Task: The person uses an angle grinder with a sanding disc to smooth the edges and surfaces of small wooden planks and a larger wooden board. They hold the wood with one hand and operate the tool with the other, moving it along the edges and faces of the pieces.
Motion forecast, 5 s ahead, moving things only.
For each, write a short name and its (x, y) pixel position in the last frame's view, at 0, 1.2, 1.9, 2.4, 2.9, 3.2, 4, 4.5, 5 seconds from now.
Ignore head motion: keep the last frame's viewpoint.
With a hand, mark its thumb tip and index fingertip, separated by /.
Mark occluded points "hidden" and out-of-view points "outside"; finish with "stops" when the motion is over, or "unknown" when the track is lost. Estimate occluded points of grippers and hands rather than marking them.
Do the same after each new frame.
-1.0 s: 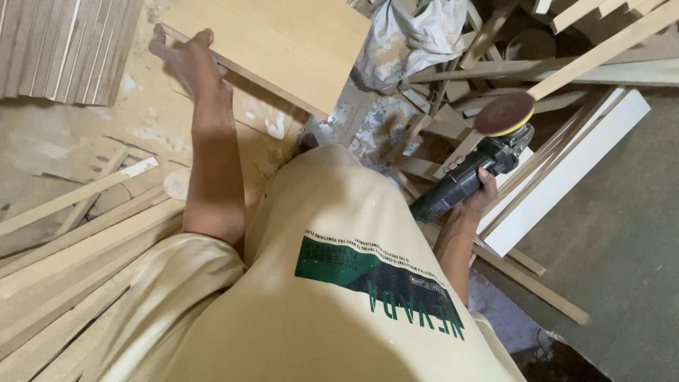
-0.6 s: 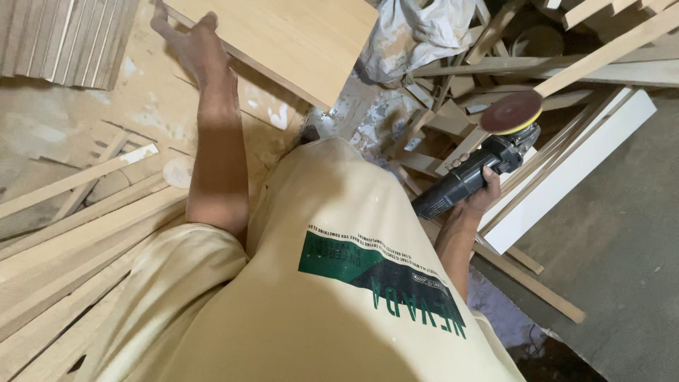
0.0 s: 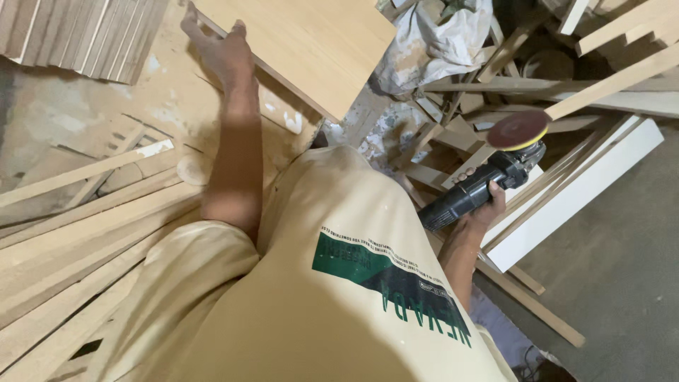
black angle grinder with sanding disc: (491, 176) (481, 196) (499, 282) (460, 358) (460, 376) (458, 369) (494, 115) (499, 198) (507, 240)
square light wooden board: (301, 38) (333, 33) (467, 105) (598, 257) (620, 278) (610, 267) outside stops
left hand: (238, 27)/(193, 5) (235, 31)/(233, 45) (373, 52)/(361, 46) (516, 175)/(498, 177) (485, 232)/(471, 242) (486, 236)/(469, 242) (299, 19)/(293, 7) (323, 25)/(317, 16) outside
right hand: (491, 182)/(483, 166) (480, 200)/(472, 191) (499, 284)/(501, 272) (466, 355)/(471, 344) (459, 375)/(470, 366) (457, 370)/(467, 362) (483, 117)/(494, 88) (497, 198)/(494, 182) (507, 245)/(502, 225)

